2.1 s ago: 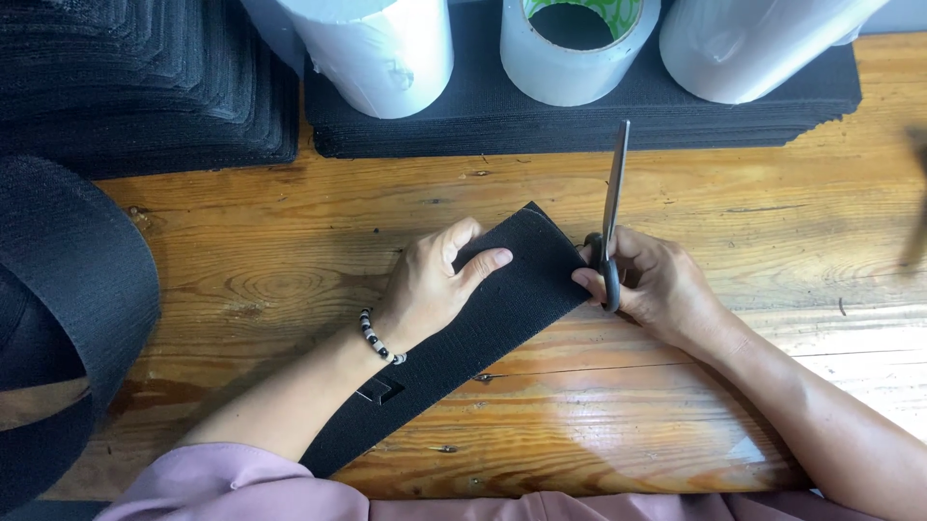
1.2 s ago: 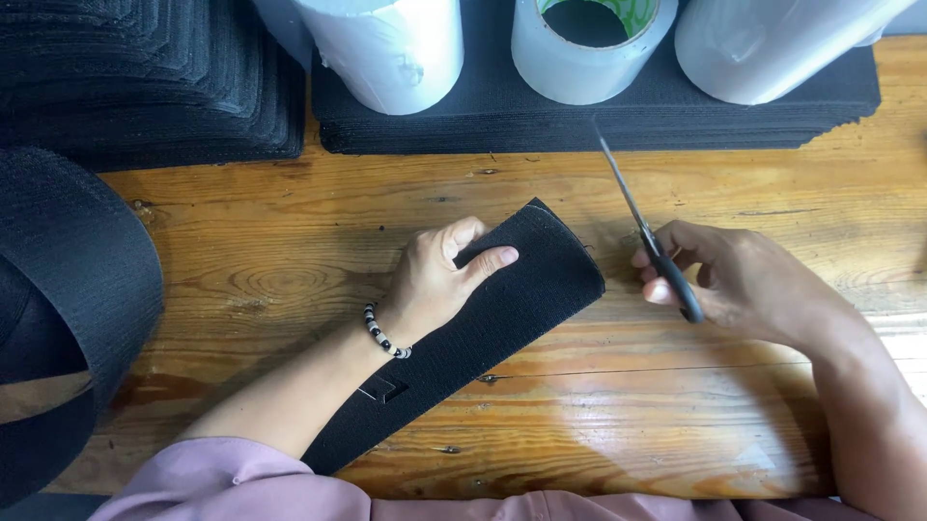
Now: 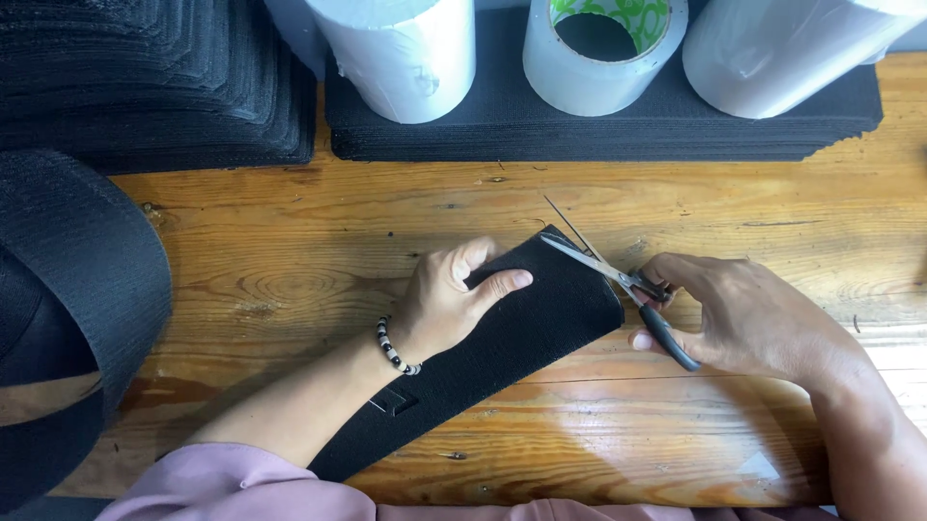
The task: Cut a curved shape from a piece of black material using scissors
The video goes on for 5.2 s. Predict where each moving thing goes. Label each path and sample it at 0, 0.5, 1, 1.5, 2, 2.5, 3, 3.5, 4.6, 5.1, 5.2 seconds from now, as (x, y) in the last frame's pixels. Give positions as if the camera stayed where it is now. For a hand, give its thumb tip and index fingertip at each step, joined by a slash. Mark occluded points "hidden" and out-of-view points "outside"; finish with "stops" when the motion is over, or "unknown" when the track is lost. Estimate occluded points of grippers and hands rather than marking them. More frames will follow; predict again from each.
right hand: (635, 340)/(652, 304) (632, 347)/(658, 313) (633, 353)/(663, 324) (629, 353)/(663, 324) (627, 353)/(673, 322) (630, 349)/(666, 325) (620, 353)/(636, 318) (629, 357)/(650, 318) (628, 354)/(671, 325) (624, 348)/(665, 323) (621, 349)/(660, 325)

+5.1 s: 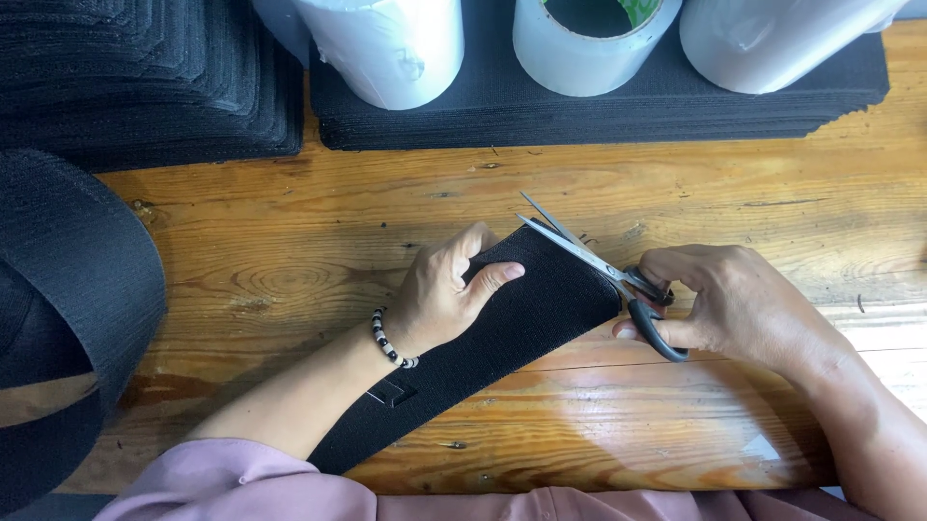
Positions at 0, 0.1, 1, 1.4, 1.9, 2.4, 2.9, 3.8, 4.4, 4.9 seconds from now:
black-handled scissors: (613, 272) (612, 272) (609, 273) (608, 272) (606, 272) (605, 269) (602, 267) (598, 265) stops
right hand: (623, 333)/(665, 307) (620, 335)/(660, 310) (616, 340)/(652, 306) (616, 336)/(656, 306) (611, 337)/(651, 305) (611, 334)/(656, 303) (610, 332)/(653, 302) (604, 330)/(649, 299) stops

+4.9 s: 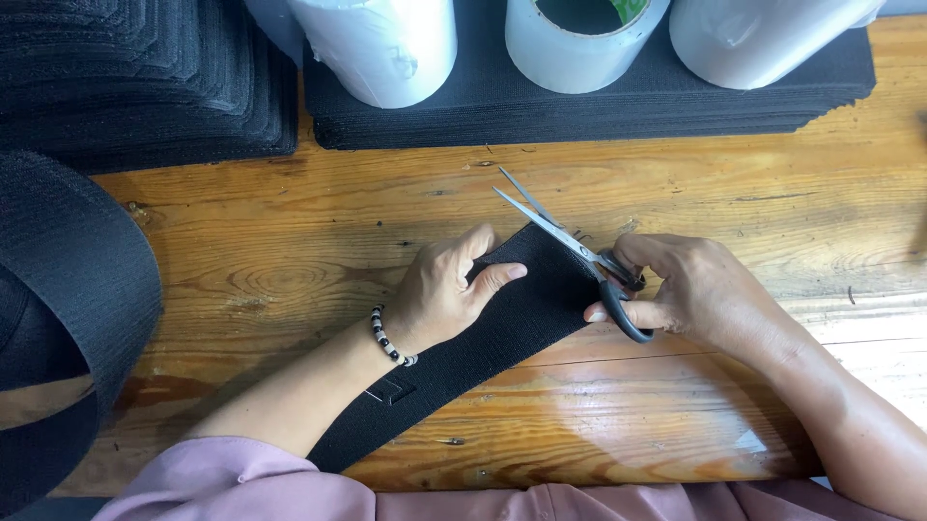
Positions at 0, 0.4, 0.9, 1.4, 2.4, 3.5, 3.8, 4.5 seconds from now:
black fabric strip with binder clip: (465, 347) (465, 348) (466, 349) (466, 346) (466, 343) (464, 342) (449, 326) (446, 325)
black-handled scissors: (589, 256) (587, 253) (583, 251) (584, 249) (626, 235) (627, 224) (640, 232) (633, 276)
left hand: (518, 268)/(481, 268) (521, 269)/(483, 268) (522, 270)/(486, 269) (521, 265)/(485, 269) (521, 256)/(491, 266) (515, 250)/(487, 267) (489, 227)/(449, 242) (486, 224)/(445, 243)
right hand: (594, 319)/(637, 288) (587, 318)/(628, 285) (587, 317)/(628, 285) (589, 313)/(632, 282) (592, 283)/(610, 276) (603, 271)/(626, 271) (633, 279)/(654, 284) (632, 310)/(662, 320)

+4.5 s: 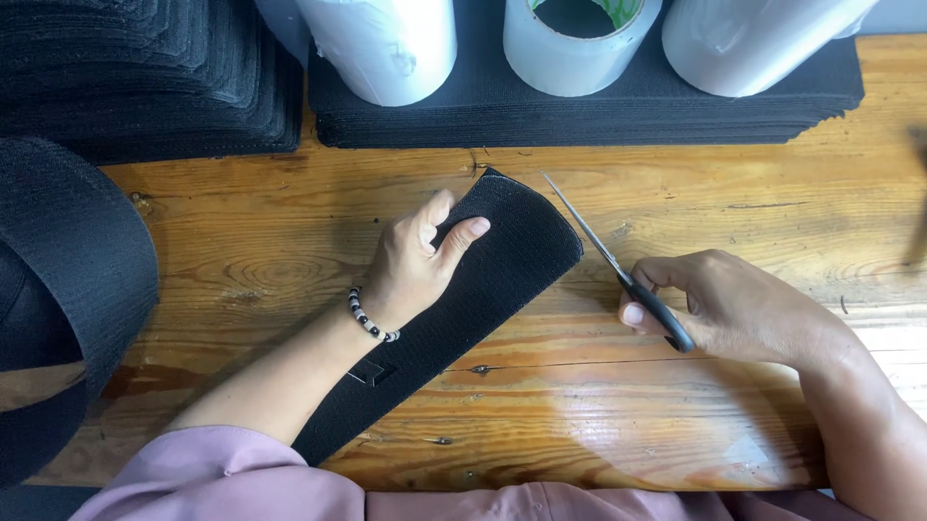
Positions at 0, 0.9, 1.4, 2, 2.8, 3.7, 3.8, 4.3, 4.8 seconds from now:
black-handled scissors: (624, 278) (606, 281) (594, 272) (593, 272) (585, 271) (589, 272) (589, 271) (595, 272) (598, 272)
left hand: (479, 221)/(439, 239) (469, 209)/(450, 211) (469, 209)/(454, 208) (470, 210)/(446, 214) (468, 203)/(449, 214) (469, 201)/(449, 216) (469, 202)/(447, 215) (469, 211)/(448, 218) (468, 211)/(441, 223)
right hand: (623, 311)/(654, 322) (603, 326)/(610, 339) (591, 312)/(589, 330) (591, 312)/(583, 329) (576, 302)/(572, 323) (576, 306)/(589, 333) (578, 307)/(595, 331) (590, 315)/(610, 339) (597, 312)/(617, 336)

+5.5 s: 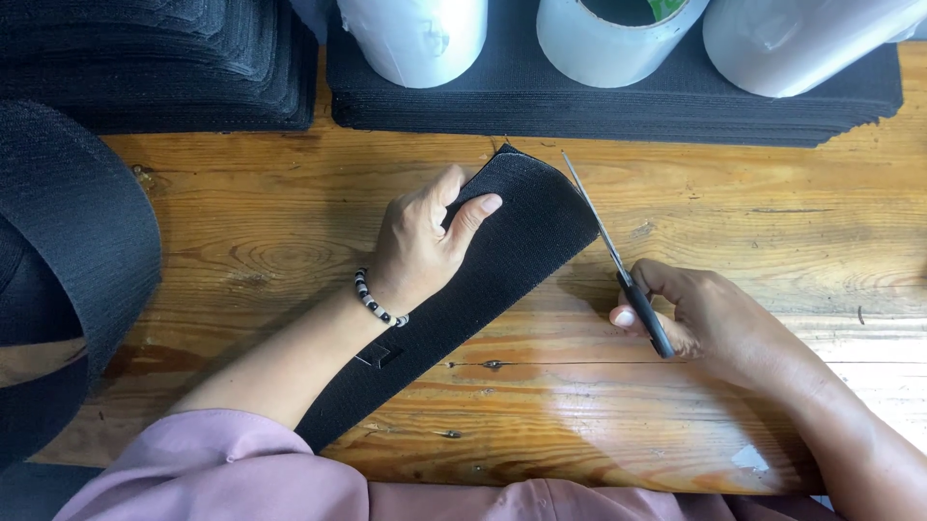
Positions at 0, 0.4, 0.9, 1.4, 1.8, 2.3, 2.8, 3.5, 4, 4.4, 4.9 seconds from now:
left hand: (491, 200)/(474, 200) (490, 199)/(473, 199) (493, 203)/(452, 221) (494, 203)/(474, 207) (496, 206)/(468, 216) (495, 214)/(478, 212) (495, 212)/(480, 210) (498, 220)/(483, 218) (498, 219)/(483, 215) (504, 228)/(493, 225) (503, 227)/(492, 225)
right hand: (618, 319)/(634, 322) (621, 316)/(647, 322) (636, 317)/(640, 324) (633, 319)/(647, 320) (623, 323)/(656, 313) (623, 324)/(665, 303) (621, 319)/(672, 295) (619, 322)/(667, 297) (623, 312)/(673, 294) (622, 319)/(671, 298) (626, 324)/(665, 298)

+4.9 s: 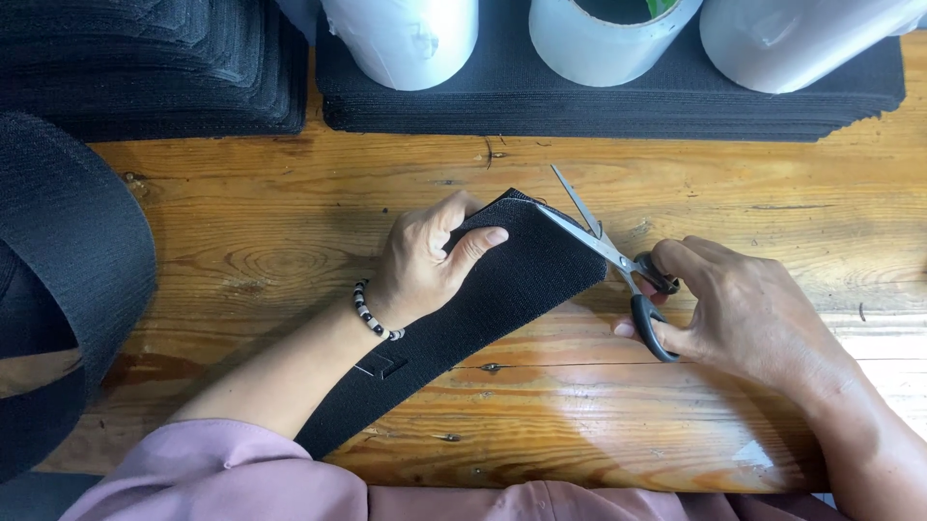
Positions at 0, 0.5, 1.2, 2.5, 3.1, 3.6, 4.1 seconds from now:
right hand: (624, 326)/(664, 299) (630, 327)/(675, 307) (645, 311)/(678, 307) (623, 321)/(664, 303) (621, 318)/(670, 300) (626, 324)/(662, 302) (627, 313)/(668, 300)

